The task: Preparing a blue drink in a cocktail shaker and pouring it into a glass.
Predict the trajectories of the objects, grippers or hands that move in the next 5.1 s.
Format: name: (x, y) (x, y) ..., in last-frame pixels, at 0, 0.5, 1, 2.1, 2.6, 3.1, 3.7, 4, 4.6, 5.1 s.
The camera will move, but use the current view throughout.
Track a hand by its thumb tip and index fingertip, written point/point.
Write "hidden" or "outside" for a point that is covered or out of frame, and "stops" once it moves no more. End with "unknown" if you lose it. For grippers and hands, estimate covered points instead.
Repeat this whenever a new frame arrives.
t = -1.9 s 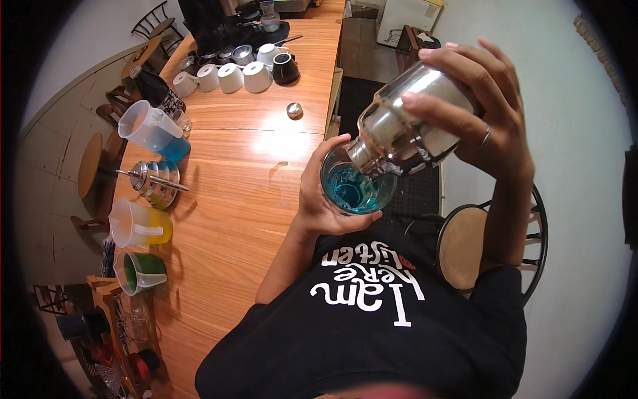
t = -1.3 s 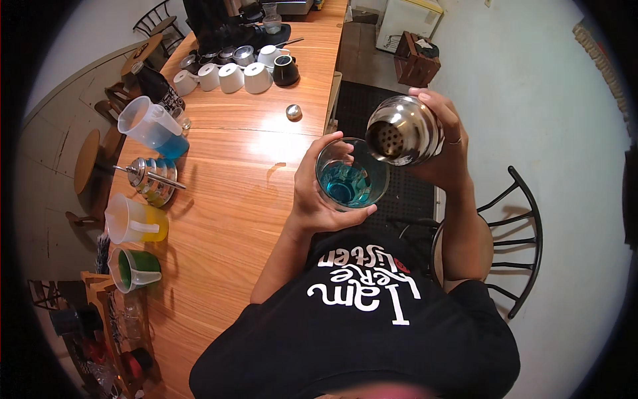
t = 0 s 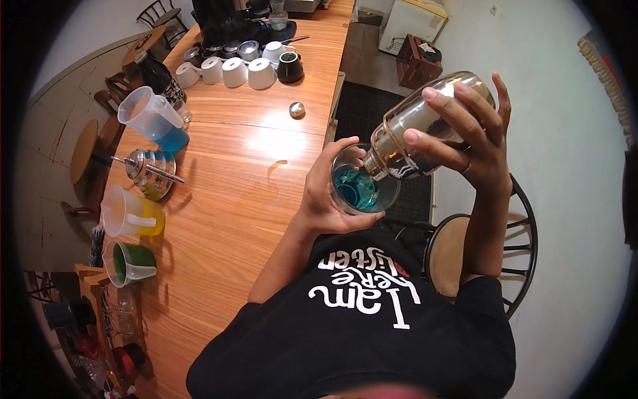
clear drinking glass: (362, 181) (363, 180) (357, 177) (244, 170) stops
steel cocktail shaker: (427, 126) (424, 126) (414, 130) (314, 174) (316, 174) (342, 148) (332, 142) (327, 146) (360, 164) (381, 181)
small steel shaker cap: (297, 110) (297, 110) (297, 110) (297, 110) (297, 110) (297, 110) (297, 110) (297, 110) (372, 109) (398, 148)
left hand: (378, 211)/(354, 139) (377, 210)/(354, 140) (372, 208)/(349, 137) (262, 195)/(235, 142) (256, 201)/(233, 142) (318, 153)/(291, 118) (357, 168)/(326, 127) (353, 178)/(321, 126) (370, 206)/(360, 146) (378, 213)/(387, 168)
right hand: (420, 137)/(409, 135) (417, 138)/(410, 133) (409, 139)/(408, 124) (302, 206)/(316, 154) (305, 204)/(318, 154) (321, 189)/(340, 133) (379, 145)/(339, 122) (291, 125)/(291, 106) (387, 95)/(361, 96) (415, 144)/(384, 137)

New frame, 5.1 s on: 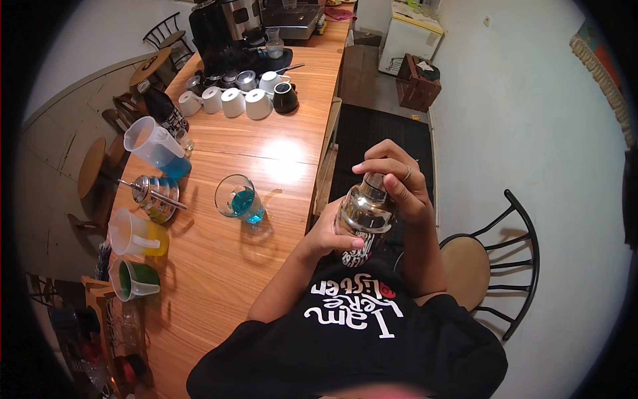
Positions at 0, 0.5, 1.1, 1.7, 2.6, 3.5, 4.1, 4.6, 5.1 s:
steel cocktail shaker: (366, 211) (371, 204) (388, 205) (389, 212) (388, 222) (367, 182) (277, 113) (197, 113) (195, 113)
small steel shaker cap: (374, 183) (386, 169) (404, 175) (401, 178) (397, 195) (378, 151) (273, 93) (192, 103) (186, 99)
left hand: (361, 243)/(374, 197) (380, 234)/(372, 193) (400, 235)/(387, 198) (385, 227)/(363, 191) (397, 252)/(392, 183) (371, 215)/(335, 166) (312, 153)/(260, 152) (315, 175)/(294, 167) (322, 192)/(305, 191)
right hand: (390, 178)/(363, 172) (384, 227)/(382, 154) (395, 209)/(400, 163) (400, 216)/(399, 166) (389, 236)/(394, 187) (363, 189)/(384, 145) (281, 138)/(270, 91) (196, 131)/(194, 100) (198, 128)/(200, 103)

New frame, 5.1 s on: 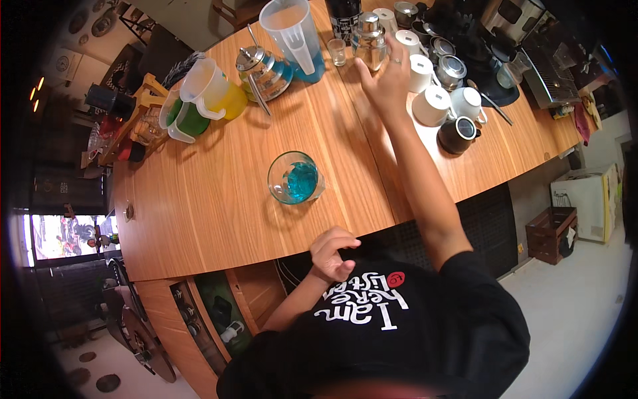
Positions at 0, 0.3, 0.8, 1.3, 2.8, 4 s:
clear drinking glass: (296, 179) (296, 179) (309, 180) (384, 222) (571, 239) (606, 168)
left hand: (355, 262)/(354, 237) (269, 224)/(260, 184) (303, 205)/(291, 157) (372, 250)/(370, 187) (562, 251)/(575, 230) (606, 176)/(605, 160)
right hand: (354, 62)/(379, 42) (324, 183)/(333, 156) (298, 204)/(336, 159) (355, 225)/(413, 211) (560, 231)/(574, 243) (601, 172)/(607, 169)

